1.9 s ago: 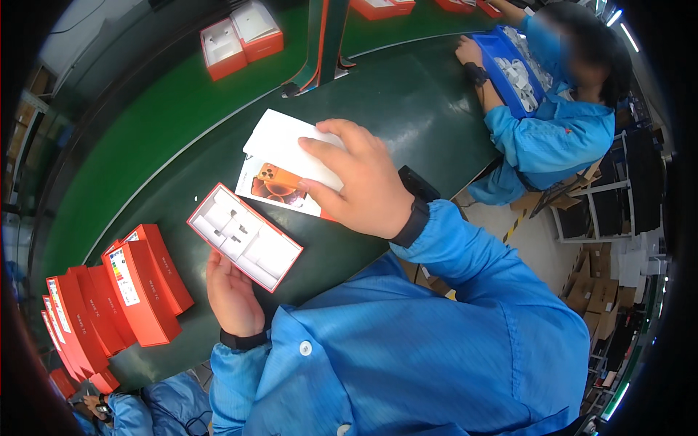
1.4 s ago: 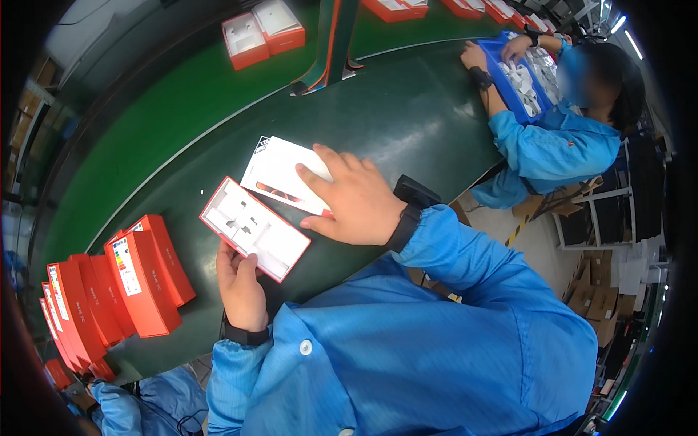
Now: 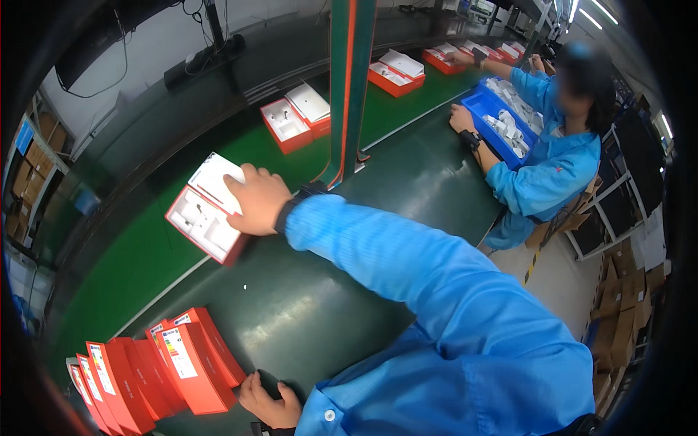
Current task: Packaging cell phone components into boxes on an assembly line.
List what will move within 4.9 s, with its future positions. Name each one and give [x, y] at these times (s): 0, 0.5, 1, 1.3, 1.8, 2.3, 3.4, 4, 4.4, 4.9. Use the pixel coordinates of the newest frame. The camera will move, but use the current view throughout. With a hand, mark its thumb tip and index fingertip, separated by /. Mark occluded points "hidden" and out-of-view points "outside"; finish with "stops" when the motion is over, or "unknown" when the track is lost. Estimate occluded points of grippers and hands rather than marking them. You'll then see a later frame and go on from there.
orange box base with white tray: [205, 225] [202, 173] [264, 160] stops
orange box lid with phone picture: [216, 187] [226, 152] [243, 200] stops
white cardboard insert: [220, 180] [222, 143] [289, 127] stops
orange box base with white tray: [189, 371] [189, 371] [189, 371] [184, 365] [204, 365] [255, 385] [241, 377] [279, 355] [290, 310] [291, 300]
orange box lid with phone picture: [211, 364] [211, 364] [211, 364] [201, 358] [229, 357] [267, 361] [309, 249] [324, 258] [319, 273] [313, 261]
white cardboard insert: hidden hidden hidden hidden hidden hidden [238, 390] [299, 358] [319, 283] [309, 272]
left hand: [280, 387]/[256, 377] [285, 384]/[265, 376] [279, 390]/[275, 387] [204, 381]/[175, 367] [235, 380]/[197, 362] [262, 391]/[245, 354] [231, 389]/[231, 352] [255, 361]/[263, 331] [265, 312]/[273, 291] [290, 302]/[267, 286]
right hand: [236, 217]/[232, 179] [225, 173]/[238, 147] [246, 279]/[234, 252] [296, 341]/[276, 318] [285, 357]/[262, 320] [292, 389]/[264, 326] [322, 275]/[316, 230] [342, 301]/[317, 286] [345, 270]/[331, 247] [330, 286]/[331, 240]

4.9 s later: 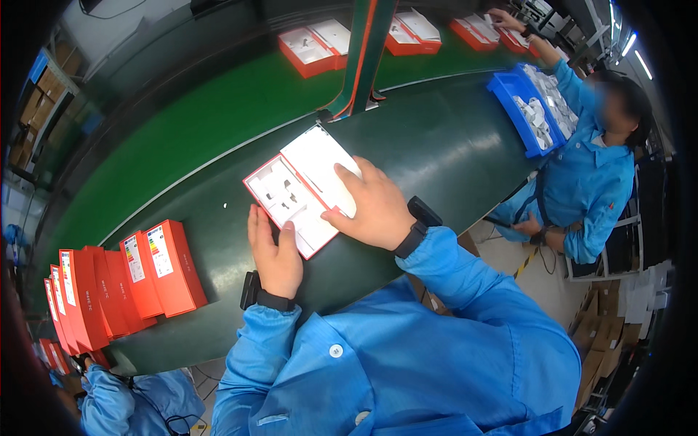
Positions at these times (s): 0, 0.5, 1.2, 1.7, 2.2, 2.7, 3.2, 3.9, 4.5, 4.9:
orange box base with white tray: [290, 205] [232, 117] [332, 36] stops
orange box lid with phone picture: [321, 174] [258, 92] [391, 47] stops
white cardboard insert: [323, 163] [251, 75] [227, 56] stops
orange box base with white tray: [167, 268] [167, 268] [167, 268] [172, 259] [214, 268] [248, 292] [248, 290] [253, 284] [251, 285] [245, 280]
orange box lid with phone picture: [188, 263] [188, 263] [188, 263] [191, 255] [243, 267] [268, 279] [267, 281] [272, 273] [273, 269] [286, 233]
left hand: [282, 226]/[262, 206] [244, 318]/[231, 301] [248, 313]/[242, 304] [208, 281]/[174, 260] [236, 279]/[196, 250] [255, 306]/[239, 269] [255, 303]/[242, 266] [264, 289]/[256, 252] [255, 289]/[244, 253] [236, 286]/[232, 251]
right hand: [330, 213]/[342, 165] [265, 118]/[282, 89] [240, 135]/[248, 96] [293, 263]/[277, 230] [286, 275]/[273, 230] [282, 306]/[263, 226] [273, 304]/[257, 235] [276, 293]/[274, 226] [282, 282]/[276, 219] [300, 253]/[297, 182]

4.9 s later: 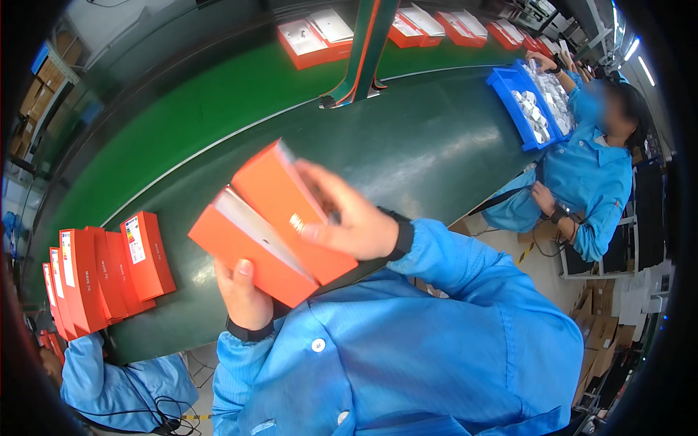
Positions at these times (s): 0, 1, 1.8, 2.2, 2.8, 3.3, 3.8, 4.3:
orange box base with white tray: [249, 256] [273, 238] [290, 199] [298, 192] [307, 176] [231, 91] [237, 81] [260, 64]
orange box lid with phone picture: [292, 209] [351, 145] [351, 145] [335, 154] [336, 144] [258, 59] [265, 70] [302, 67]
white cardboard insert: [256, 227] [295, 201] [325, 158] [320, 145] [334, 137] [259, 52] [260, 55] [291, 44]
left hand: [240, 263]/[235, 229] [252, 240]/[271, 214] [267, 196]/[287, 184] [273, 194]/[280, 181] [280, 187]/[276, 168] [224, 297]/[207, 281] [218, 300]/[195, 282] [180, 267]/[146, 249]
right hand: [305, 228]/[303, 161] [343, 191]/[329, 169] [363, 157]/[360, 151] [342, 175]/[352, 140] [341, 174]/[360, 126] [253, 78]/[277, 40] [233, 74]/[256, 38] [269, 241]/[257, 204]

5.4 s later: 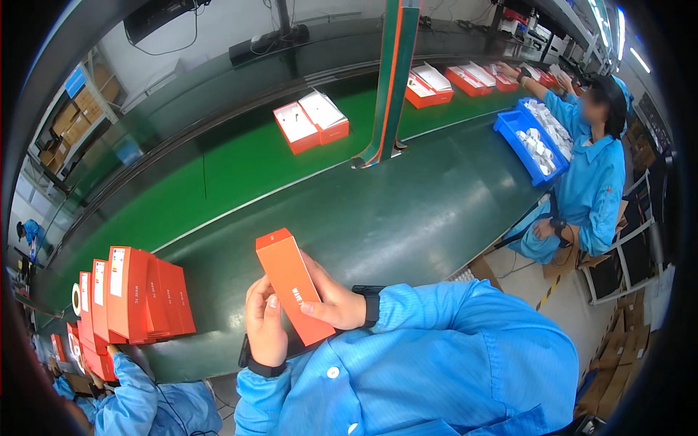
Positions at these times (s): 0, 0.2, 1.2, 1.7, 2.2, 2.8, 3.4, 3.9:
orange box base with white tray: [279, 292] [281, 294] [260, 291] [276, 293] [265, 283] [280, 267] [312, 239] [312, 243]
orange box lid with phone picture: [294, 286] [299, 289] [328, 229] [356, 222] [356, 222] [356, 222] [360, 229] [357, 219]
white cardboard insert: hidden hidden [277, 268] [286, 279] [353, 202] [345, 207] [344, 204] [374, 174]
left hand: [274, 298]/[271, 277] [284, 308]/[284, 284] [254, 305]/[256, 275] [257, 302]/[277, 277] [256, 288]/[260, 269] [289, 281]/[252, 255] [319, 258]/[283, 236] [317, 264]/[283, 241]
right hand: [301, 309]/[297, 249] [305, 310]/[303, 252] [336, 244]/[343, 191] [331, 296]/[320, 255] [387, 218]/[371, 198] [358, 242]/[362, 215] [354, 233]/[362, 206] [375, 203]/[389, 173]

